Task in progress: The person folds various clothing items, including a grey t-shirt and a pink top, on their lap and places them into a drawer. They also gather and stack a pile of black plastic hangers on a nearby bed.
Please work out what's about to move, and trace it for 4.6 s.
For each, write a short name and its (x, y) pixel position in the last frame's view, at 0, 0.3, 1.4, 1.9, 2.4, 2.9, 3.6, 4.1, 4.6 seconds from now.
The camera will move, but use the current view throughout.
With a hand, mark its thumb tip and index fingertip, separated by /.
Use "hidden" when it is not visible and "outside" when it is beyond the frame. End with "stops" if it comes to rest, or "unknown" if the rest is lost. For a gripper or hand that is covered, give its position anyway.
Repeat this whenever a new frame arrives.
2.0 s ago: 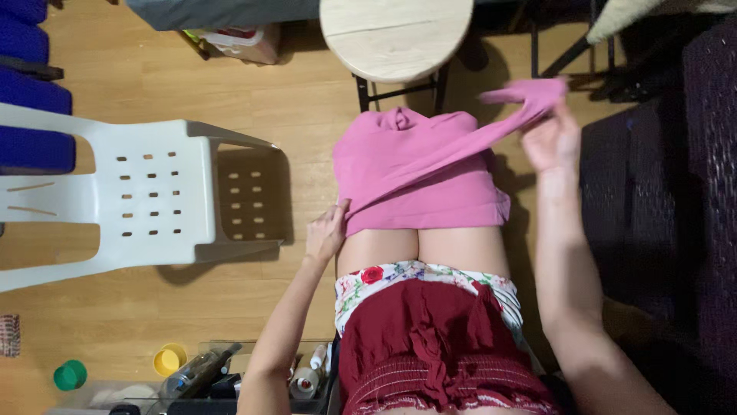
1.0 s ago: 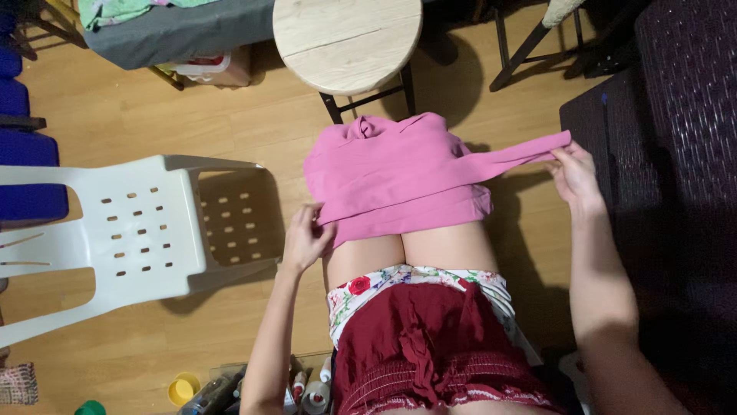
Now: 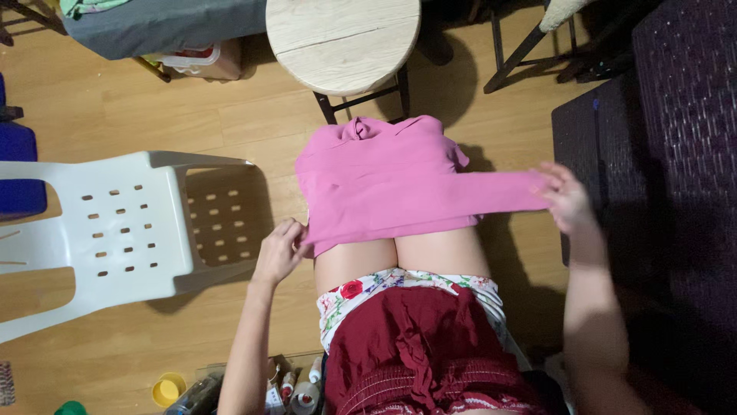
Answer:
pink long-sleeved top: (389, 184) (385, 185) (391, 199) (391, 204) (391, 210) (394, 210) (386, 203) (388, 204) (384, 196)
left hand: (309, 242)/(302, 236) (301, 181)/(295, 175) (327, 199)/(316, 190) (327, 225)/(329, 219) (303, 193)/(308, 202) (288, 182)/(265, 166) (307, 181)/(302, 170) (341, 208)/(336, 204) (341, 200)/(337, 198)
right hand: (535, 186)/(543, 166) (464, 175)/(464, 170) (482, 165)/(478, 155) (406, 137)/(407, 126) (458, 184)/(449, 170) (495, 165)/(493, 169) (416, 240)/(418, 233) (446, 247)/(437, 238) (468, 202)/(462, 205)

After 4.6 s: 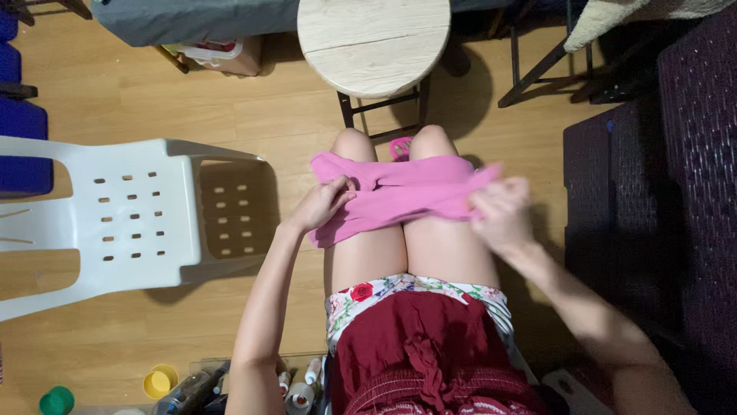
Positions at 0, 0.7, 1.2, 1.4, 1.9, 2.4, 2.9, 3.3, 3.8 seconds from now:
pink long-sleeved top: (397, 194) (399, 198) (406, 188) (403, 193) (384, 197) (396, 200) (416, 194) (458, 172) (401, 180)
left hand: (355, 194)/(350, 192) (356, 191)/(353, 192) (345, 174)/(343, 174) (344, 173)/(342, 174) (452, 193)/(456, 181) (483, 195)/(480, 190) (512, 198)/(512, 185) (481, 199)/(484, 176) (354, 170)/(377, 169)
right hand: (480, 206)/(474, 207) (479, 194)/(474, 173) (525, 155)/(532, 159) (508, 190)/(517, 195) (492, 198)/(489, 214) (506, 190)/(481, 184) (527, 182)/(512, 174) (584, 178)/(563, 148) (385, 214)/(389, 192)

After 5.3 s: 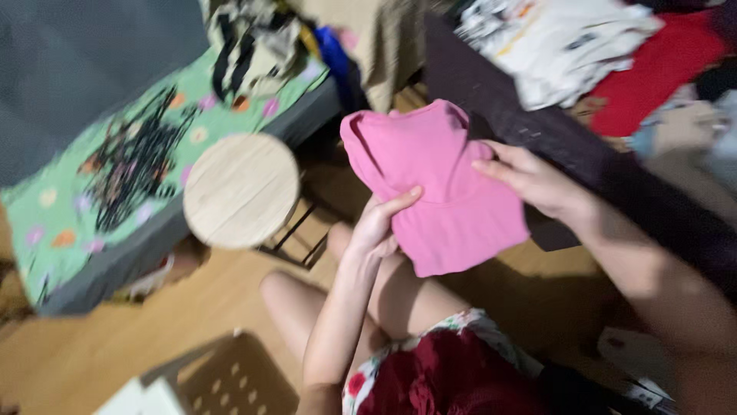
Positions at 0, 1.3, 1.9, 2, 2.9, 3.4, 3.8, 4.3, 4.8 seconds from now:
pink long-sleeved top: (438, 184) outside outside outside stops
dark purple plastic drawer: (587, 161) (587, 161) (587, 161) (619, 175) (614, 152) (632, 100) (639, 101) (657, 108) (661, 81)
left hand: (415, 191)/(421, 167) (629, 158)/(630, 114) (551, 159)/(580, 105) (551, 158)/(573, 109) (595, 86)/(602, 70) (604, 11)/outside outside (465, 10)/outside (610, 83)/(654, 49)
right hand: (474, 162)/(468, 128) (616, 111)/(634, 64) (574, 112)/(599, 62) (567, 111)/(586, 57) (604, 91)/(596, 63) (611, 127)/(625, 91) (620, 130)/(640, 103) (654, 121)/(686, 96) outside

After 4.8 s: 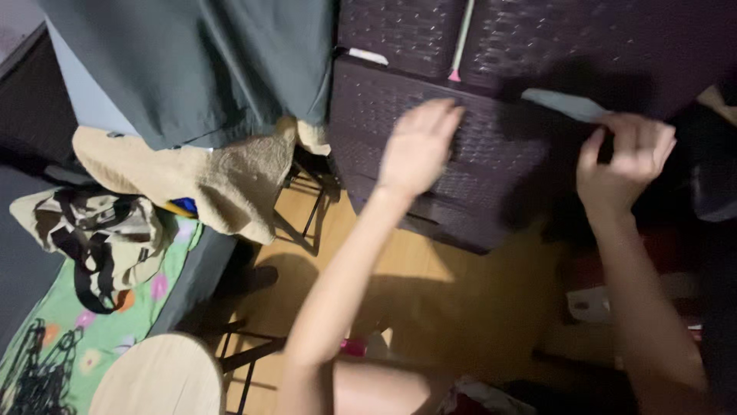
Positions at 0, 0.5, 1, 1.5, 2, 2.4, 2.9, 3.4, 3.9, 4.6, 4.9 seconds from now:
dark purple plastic drawer: (472, 144) (501, 151) (497, 167) (487, 146) (487, 146) (487, 146) (463, 178) (473, 185) (443, 162) stops
round wooden stool: (157, 380) (157, 380) (157, 380) (157, 380) (157, 380) (157, 380) (157, 380) (157, 380) (157, 380) outside (148, 362)
left hand: (443, 141)/(456, 107) (502, 141)/(511, 100) (518, 139)/(514, 128) (552, 171)/(564, 143) (574, 126)/(560, 122) (544, 170)/(519, 134) (451, 219)/(458, 183) (475, 181)/(428, 132) (368, 251)/(361, 233) outside (178, 375)/(164, 397)
right hand: (599, 137)/(600, 128) (604, 145)/(650, 134) (594, 193)/(627, 177) (548, 175)/(566, 159) (544, 154)/(563, 133) (533, 158)/(538, 146) (558, 164)/(605, 121) (538, 159)/(548, 127) (383, 224)/(373, 210) (176, 354)/(186, 322) (203, 290)/(222, 271)

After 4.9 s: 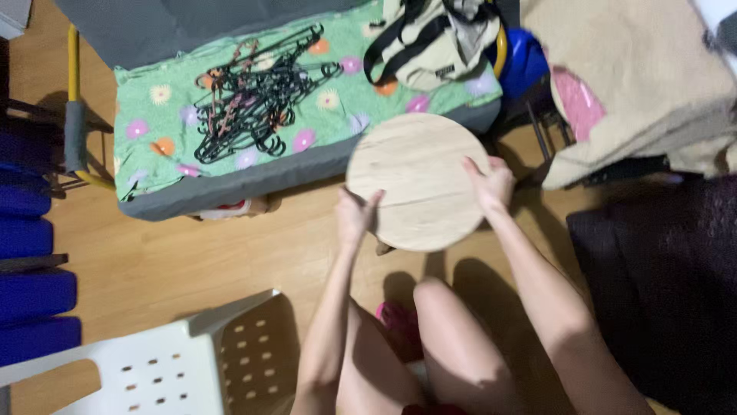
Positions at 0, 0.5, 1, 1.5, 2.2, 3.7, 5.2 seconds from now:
round wooden stool: (419, 181) (483, 170) (454, 206) stops
bunch of black plastic hangers: hidden hidden hidden hidden (278, 96) (291, 79) (223, 57)
left hand: (381, 193)/(349, 190) (445, 186)/(410, 184) (344, 196)/(345, 200) (277, 223)/(278, 226) (271, 166)/(273, 169) (302, 158)/(303, 162) (147, 122)/(164, 114)
right hand: (464, 161)/(484, 162) (534, 155)/(548, 159) (376, 149)/(380, 135) (311, 157)/(308, 148) (283, 131)/(281, 125) (320, 94)/(313, 88) (255, 80)/(249, 74)

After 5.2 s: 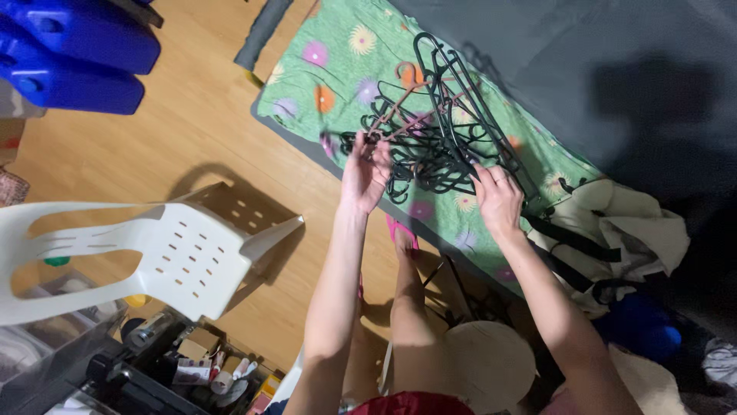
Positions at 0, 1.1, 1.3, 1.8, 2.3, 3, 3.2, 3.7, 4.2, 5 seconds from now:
bunch of black plastic hangers: (472, 121) (440, 233) (417, 218) (381, 208) (373, 200) (372, 224) (350, 222) (340, 249) (356, 247) (364, 244)
black plastic hanger: hidden (481, 157) (481, 157) (491, 140) (497, 144) (393, 234) (354, 242) (345, 253) (359, 245) (367, 241)
left hand: (356, 133)/(376, 138) (416, 258)/(433, 233) (413, 234)/(404, 219) (382, 211)/(389, 214) (378, 204)/(380, 216) (369, 196)/(382, 203) (352, 206)/(367, 205) (337, 240)/(350, 238) (354, 239)/(368, 240) (362, 235)/(375, 237)
right hand: (473, 178)/(475, 167) (433, 205)/(418, 199) (412, 209)/(399, 211) (482, 167)/(478, 149) (497, 192)/(503, 189) (410, 186)/(422, 170) (402, 154)/(398, 129) (448, 171)/(431, 144) (457, 176)/(451, 168) (467, 176)/(465, 168)

